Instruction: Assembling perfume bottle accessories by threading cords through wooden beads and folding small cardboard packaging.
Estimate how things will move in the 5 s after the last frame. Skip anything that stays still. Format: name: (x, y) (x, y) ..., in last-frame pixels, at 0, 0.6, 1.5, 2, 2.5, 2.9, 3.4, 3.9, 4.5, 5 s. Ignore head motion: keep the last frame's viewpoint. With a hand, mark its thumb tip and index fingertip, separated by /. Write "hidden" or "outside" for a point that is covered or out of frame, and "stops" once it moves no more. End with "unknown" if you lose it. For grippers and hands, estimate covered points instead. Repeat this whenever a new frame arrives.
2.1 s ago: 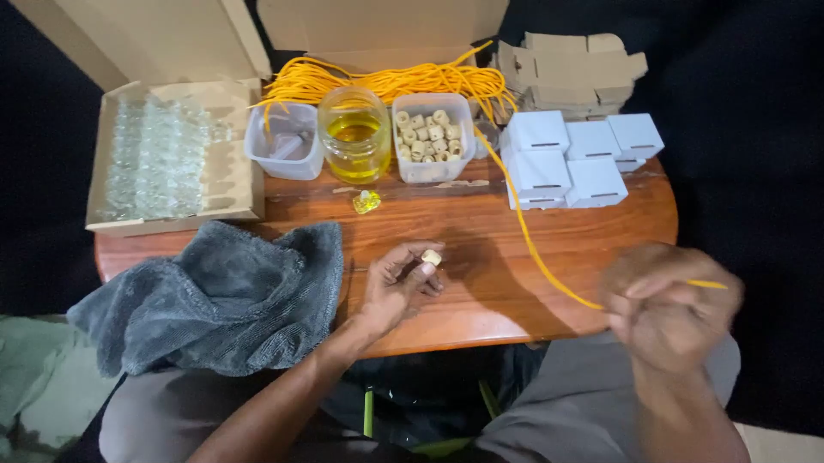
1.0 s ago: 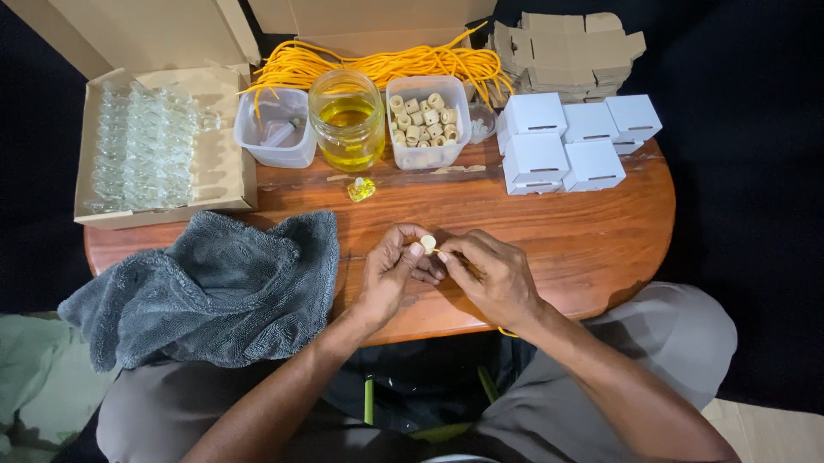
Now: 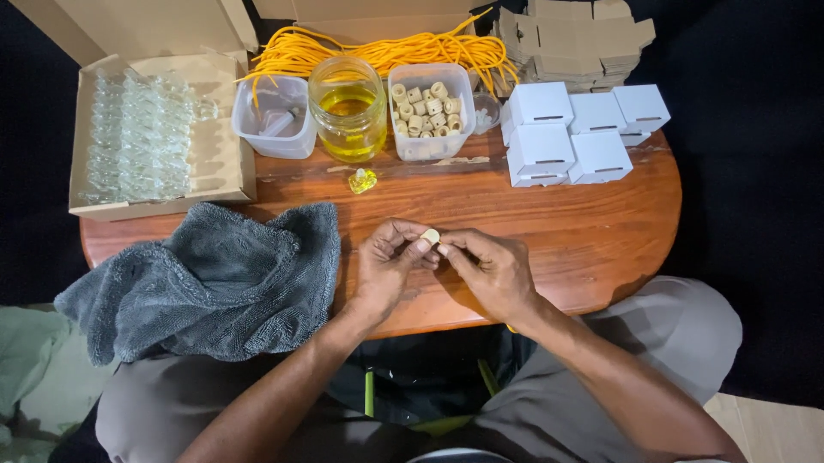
orange cord: (511, 328) (498, 330) (498, 325) (497, 315) (405, 205) (405, 263) (415, 253) (416, 239) (405, 246) (371, 250)
wooden bottle cap: (430, 237) (434, 240) (436, 241) (445, 241) (463, 206) (434, 240) (434, 238) hidden hidden hidden
left hand: (429, 239)/(428, 229) (435, 246)/(428, 231) (431, 241)/(432, 234) (414, 239)/(418, 235) (321, 211)/(329, 211) (366, 223)/(369, 221) (388, 230)/(400, 218) (409, 233)/(411, 223) (390, 231)/(392, 230) (278, 193)/(286, 202)
right hand: (447, 244)/(439, 242) (443, 243)/(442, 247) (440, 243)/(436, 233) (446, 249)/(443, 230) (462, 216)/(462, 203) (443, 221)/(440, 215) (440, 207)/(442, 204) (426, 240)/(423, 236) (408, 259)/(406, 269) (422, 274)/(430, 291)

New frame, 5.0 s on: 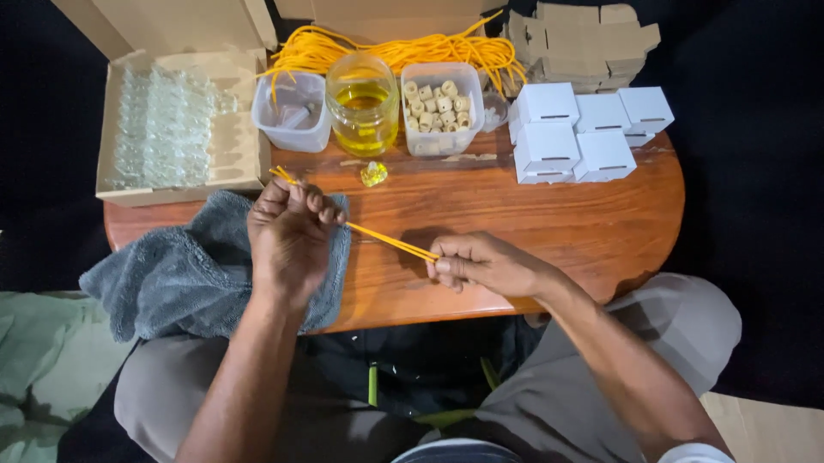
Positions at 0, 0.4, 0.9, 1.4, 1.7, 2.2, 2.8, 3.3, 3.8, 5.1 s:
orange cord: (384, 238) (392, 208) (424, 203) (400, 233) (448, 247) (436, 267) (433, 272) (434, 269) (432, 265) (421, 240)
wooden bottle cap: hidden (479, 219) (476, 228) (454, 255) (465, 245) (452, 245) (444, 240) (442, 244) (443, 236) hidden
left hand: (298, 181)/(305, 190) (303, 182)/(313, 182) (403, 230)/(418, 215) (452, 247)/(463, 239) (450, 254)/(452, 275) (431, 244)/(441, 226) (439, 242)/(442, 227) (434, 235)/(442, 221) (381, 203)/(359, 169) (402, 237)/(404, 220)
right hand: (432, 262)/(439, 279) (463, 228)/(457, 210) (458, 246)/(462, 223) (439, 264)/(448, 245) (449, 259)/(460, 239) (449, 243)/(449, 232) (444, 245)/(442, 235) (446, 249)/(447, 219) (443, 241)/(445, 219) (466, 244)/(464, 251)

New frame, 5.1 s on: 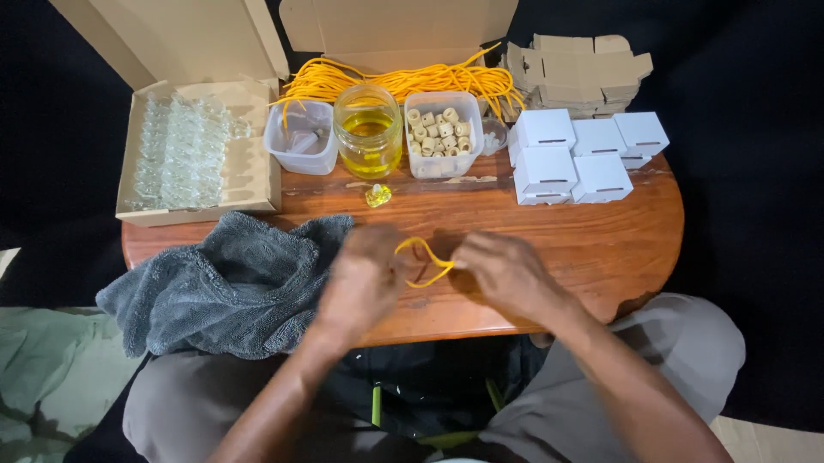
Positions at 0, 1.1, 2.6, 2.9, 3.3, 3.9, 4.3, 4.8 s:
orange cord: (422, 258) (438, 253) (366, 270) (367, 276) (369, 280) (368, 276) (376, 248) (380, 250)
small wooden bead: hidden hidden hidden hidden hidden hidden (453, 225) (460, 252)
left hand: (403, 255)/(406, 239) (425, 259)/(431, 258) (439, 276)/(442, 277) (447, 283)/(446, 287) (440, 289)/(449, 291) (440, 280)/(451, 278) (437, 264)/(448, 257) (438, 263)/(447, 257)
right hand: (466, 262)/(465, 269) (462, 250)/(454, 250) (498, 209)/(482, 213) (451, 134)/(449, 140) (431, 159)/(426, 169) (430, 166)/(425, 176) (460, 232)/(453, 219) (463, 256)/(457, 245)

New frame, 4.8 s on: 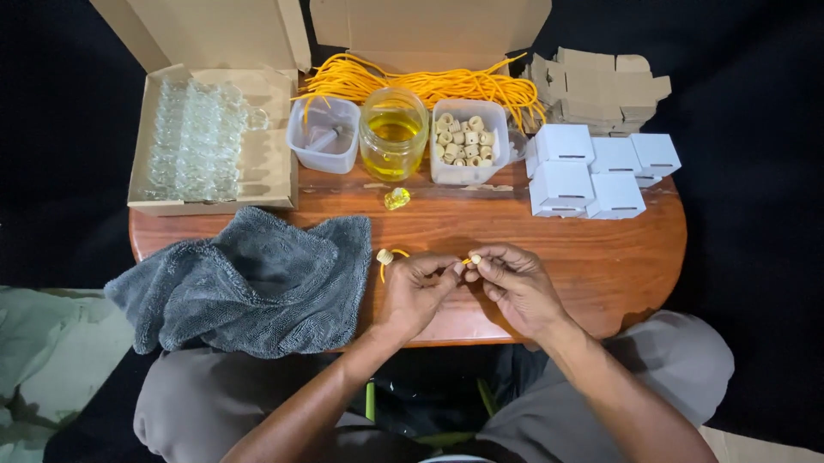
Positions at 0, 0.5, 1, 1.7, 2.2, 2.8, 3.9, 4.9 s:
orange cord: (399, 253) (396, 253) (382, 271) (403, 254) (514, 260) (514, 270) hidden (493, 255)
wooden bottle cap: (384, 256) (384, 256) (384, 256) (384, 256) (406, 260) (433, 264) (429, 251) (463, 243)
small wooden bead: (475, 258) (473, 256) (472, 258) (464, 278) (459, 280) hidden hidden hidden
left hand: (456, 270)/(466, 264) (452, 269)/(460, 261) (453, 271)/(459, 265) (469, 276)/(472, 271) (464, 282)/(464, 273) (457, 270)/(462, 268) (418, 237)/(422, 240) (402, 205)/(380, 193)
right hand: (478, 263)/(472, 252) (477, 262)/(473, 251) (475, 264)/(471, 254) (473, 277)/(472, 275) (569, 241)/(569, 238) (582, 238)/(587, 231) (437, 261)/(430, 256) (469, 253)/(459, 237)

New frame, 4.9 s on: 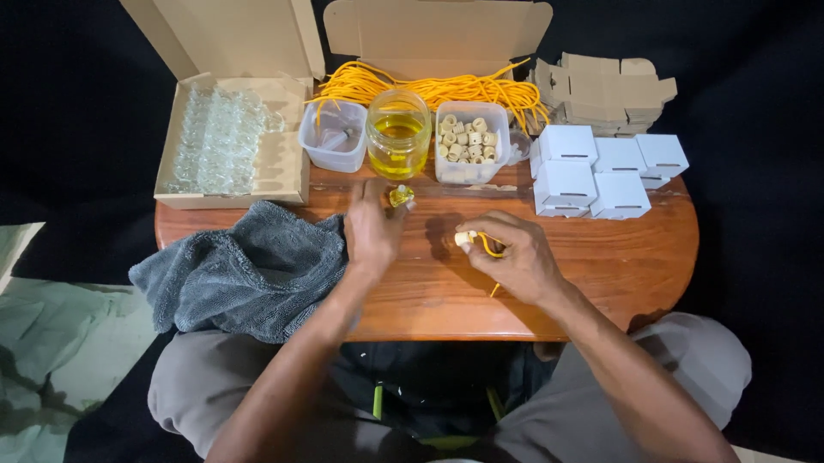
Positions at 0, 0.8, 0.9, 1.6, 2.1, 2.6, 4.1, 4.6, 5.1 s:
orange cord: (491, 248) (480, 233) (479, 232) (474, 246) (473, 246) (472, 245) (474, 199) (465, 190) (454, 189)
wooden bottle cap: (463, 239) (466, 248) (466, 250) (470, 251) (469, 254) (468, 251) (418, 190) (405, 179) (410, 180)
small glass bottle of yellow perfume: (400, 197) (451, 252) (451, 253) (452, 258) (452, 260) (451, 258) (412, 202) (402, 192) (408, 190)
left hand: (406, 203)/(385, 191) (460, 268)/(455, 246) (461, 267)/(456, 247) (464, 266)/(462, 249) (464, 269)/(463, 251) (465, 264)/(462, 247) (418, 204)/(406, 193) (402, 198)/(392, 188) (392, 217)/(386, 183)
right hand: (467, 246)/(457, 230) (482, 245)/(462, 239) (484, 249)/(464, 244) (473, 256)/(469, 250) (471, 257)/(490, 259) (464, 265)/(459, 243) (518, 216)/(518, 220) (538, 210)/(534, 216) (557, 90)/(553, 52)

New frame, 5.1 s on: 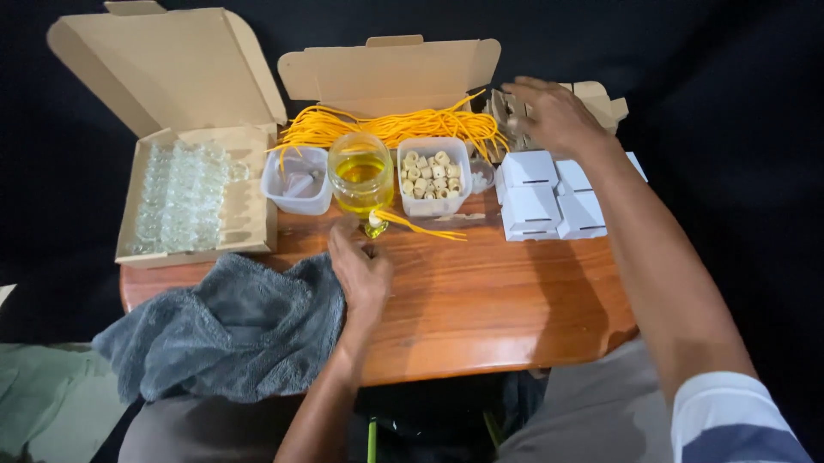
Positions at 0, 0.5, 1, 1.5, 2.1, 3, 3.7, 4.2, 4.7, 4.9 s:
flat cardboard box blank: (579, 103) (561, 111) (561, 89) (559, 179) (445, 301) (447, 330) (444, 339) stops
left hand: (364, 255)/(356, 223) (363, 255)/(357, 229) (359, 256)/(348, 221) (549, 314)/(483, 224) (411, 293)/(411, 300) (415, 296)/(425, 303) (409, 295)/(417, 273) (410, 292)/(417, 277) (412, 290)/(417, 270) (412, 289)/(415, 268)
right hand: (513, 120)/(506, 84) (518, 128)/(502, 77) (540, 94)/(546, 26) (521, 181)/(564, 94) (476, 277)/(487, 275) (462, 279)/(452, 269) (459, 291)/(450, 277) (453, 287)/(442, 277) (460, 278)/(445, 275) (464, 274)/(446, 271)

